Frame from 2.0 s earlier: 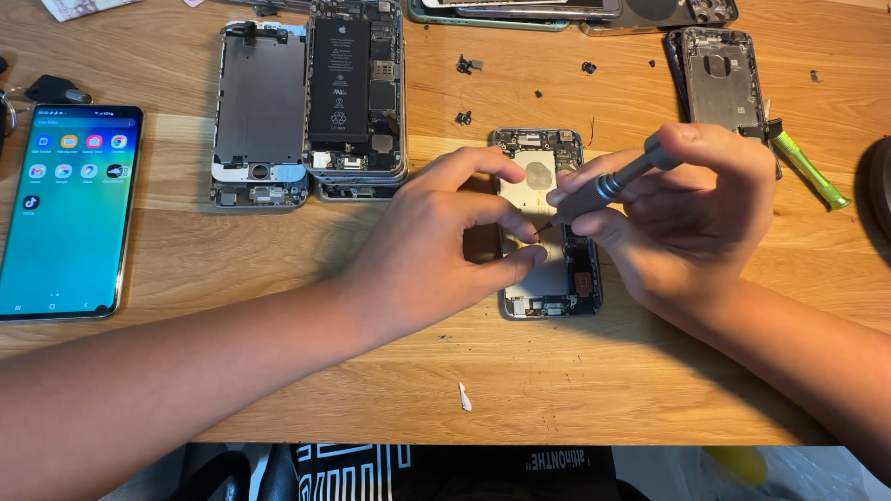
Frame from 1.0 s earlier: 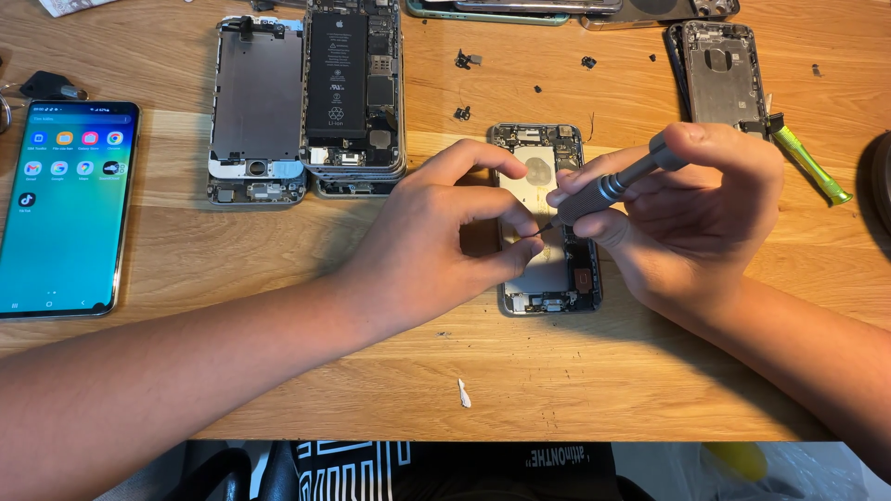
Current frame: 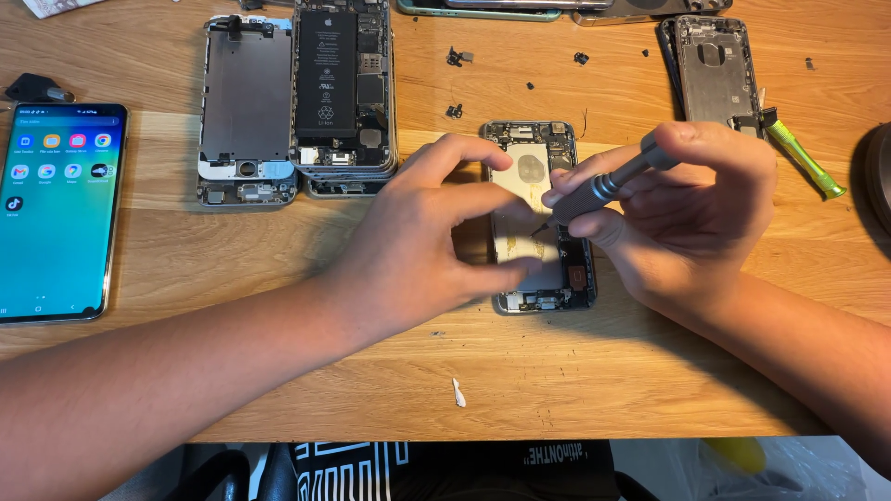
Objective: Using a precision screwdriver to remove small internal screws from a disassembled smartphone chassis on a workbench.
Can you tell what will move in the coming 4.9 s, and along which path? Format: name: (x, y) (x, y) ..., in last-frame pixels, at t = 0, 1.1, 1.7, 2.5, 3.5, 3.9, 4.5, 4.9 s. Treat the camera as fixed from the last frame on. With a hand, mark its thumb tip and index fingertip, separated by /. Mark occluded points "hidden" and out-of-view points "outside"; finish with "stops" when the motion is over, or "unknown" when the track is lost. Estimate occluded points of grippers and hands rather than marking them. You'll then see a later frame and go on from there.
gray metal precision screwdriver: (601, 186) (621, 188) (617, 202) (613, 205) (617, 211) (611, 202) (571, 138) (571, 138)
left hand: (537, 275)/(526, 229) (487, 275)/(500, 261) (488, 276)/(497, 267) (489, 281)/(497, 270) (489, 281)/(494, 270) (479, 251)/(491, 244) (475, 250)/(487, 247) (482, 248)/(494, 238)
right hand: (572, 218)/(674, 148) (608, 230)/(669, 148) (630, 221)/(672, 171) (593, 247)/(662, 171) (634, 218)/(664, 185) (600, 235)/(657, 168) (551, 172)/(604, 80) (552, 173)/(605, 76)

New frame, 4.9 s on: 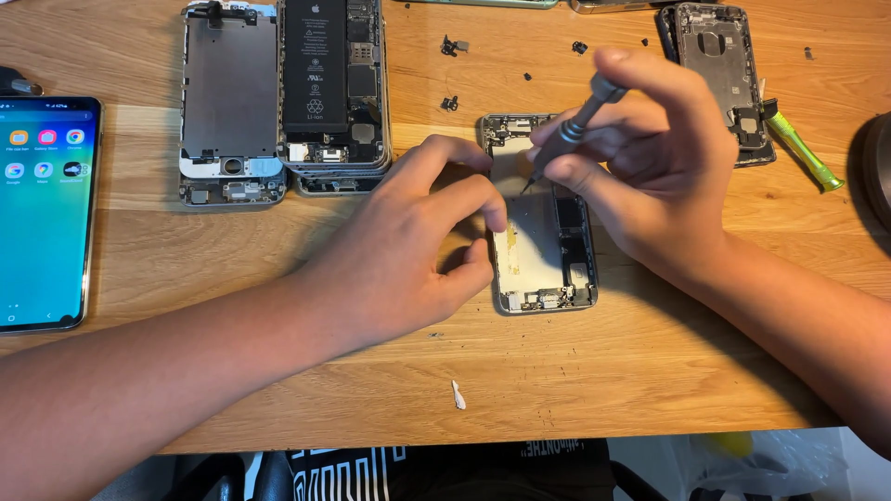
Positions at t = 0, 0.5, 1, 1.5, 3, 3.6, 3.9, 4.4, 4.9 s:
gray metal precision screwdriver: (571, 132) (582, 142) (580, 148) (582, 150) (621, 217) (616, 230) (614, 232) (621, 234) (610, 202)
left hand: (478, 247)/(491, 237) (519, 248)/(518, 233) (519, 245)/(516, 237) (520, 246)/(522, 234) (519, 290)/(549, 278) (516, 295)/(553, 272) (516, 293)/(561, 275) (516, 287)/(539, 244) (494, 256)/(507, 203)
right hand: (551, 168)/(607, 67) (564, 185)/(623, 61) (564, 193)/(622, 70) (567, 196)/(624, 72) (608, 247)/(666, 183) (643, 249)/(656, 198) (638, 244)/(658, 202) (658, 254)/(671, 211) (605, 242)/(647, 162)

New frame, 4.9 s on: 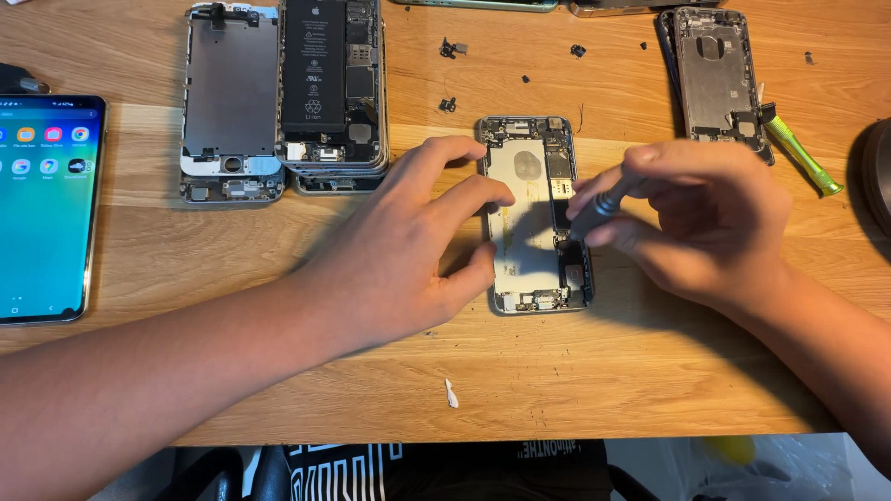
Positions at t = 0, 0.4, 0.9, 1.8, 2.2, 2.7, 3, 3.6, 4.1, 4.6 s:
gray metal precision screwdriver: (604, 205) (575, 177) (591, 180) (597, 185) (596, 186) (601, 201) (586, 248) (585, 269) (591, 286) (587, 286)
left hand: (489, 257)/(502, 204) (496, 258)/(506, 212) (522, 268)/(538, 231) (525, 257)/(532, 249) (525, 257)/(530, 244) (509, 289)/(534, 249) (492, 308)/(512, 285) (486, 317)/(496, 293) (489, 315)/(502, 294) (487, 317)/(495, 297)
right hand: (599, 244)/(639, 165) (564, 205)/(611, 127) (582, 209)/(637, 119) (586, 216)/(656, 127) (585, 216)/(654, 127) (587, 231)/(656, 145) (583, 286)/(625, 209) (586, 305)/(612, 240) (614, 301)/(622, 272) (607, 295)/(620, 266)

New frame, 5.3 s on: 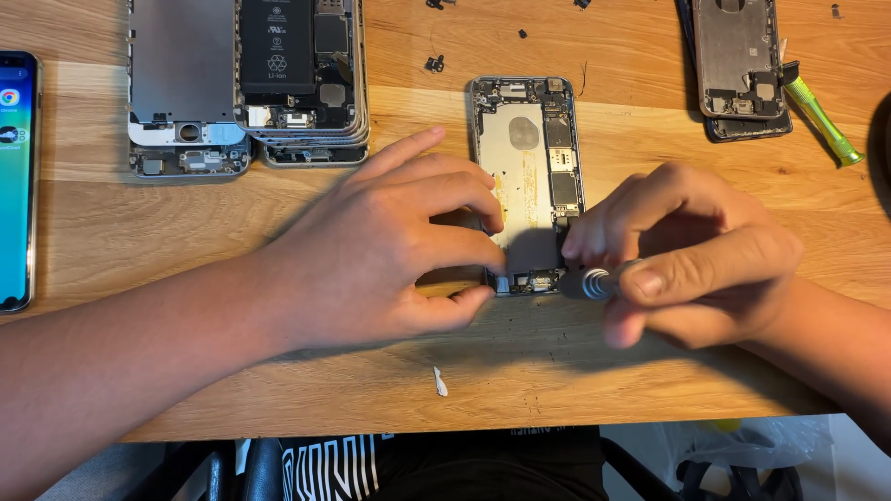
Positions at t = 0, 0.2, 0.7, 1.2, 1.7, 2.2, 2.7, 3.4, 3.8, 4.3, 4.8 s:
gray metal precision screwdriver: (596, 284) (595, 278) (600, 283) (605, 281) (609, 293) (602, 161) (560, 104) (579, 132) stops
left hand: (487, 296)/(492, 281) (483, 301)/(496, 282) (484, 300)/(492, 278) (484, 293)/(494, 281) (487, 301)/(499, 281) (469, 218)/(494, 195) (478, 222)/(498, 154) (509, 222)/(504, 202) (516, 219)/(506, 201) stops
right hand: (618, 334)/(630, 289) (601, 299)/(616, 265) (635, 289)/(638, 285) (621, 350)/(650, 282) (640, 303)/(640, 298) (583, 211)/(649, 93) (540, 153)/(597, 41) (550, 174)/(648, 74) (552, 186)/(639, 80) stops

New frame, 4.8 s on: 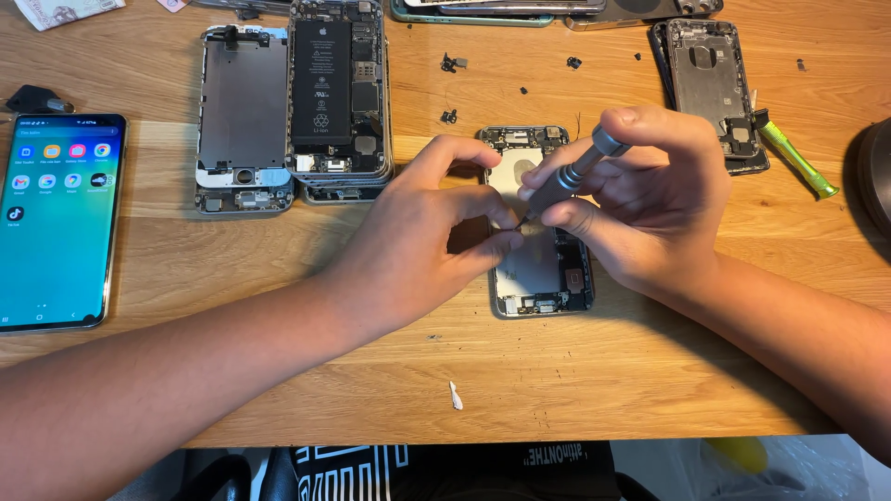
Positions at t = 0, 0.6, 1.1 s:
gray metal precision screwdriver: (568, 178) (579, 270) (568, 280)
left hand: (522, 246)/(514, 233) (501, 317)/(517, 294) (495, 328)/(503, 299)
right hand: (550, 221)/(616, 133) (579, 307)/(619, 237) (580, 316)/(600, 252)

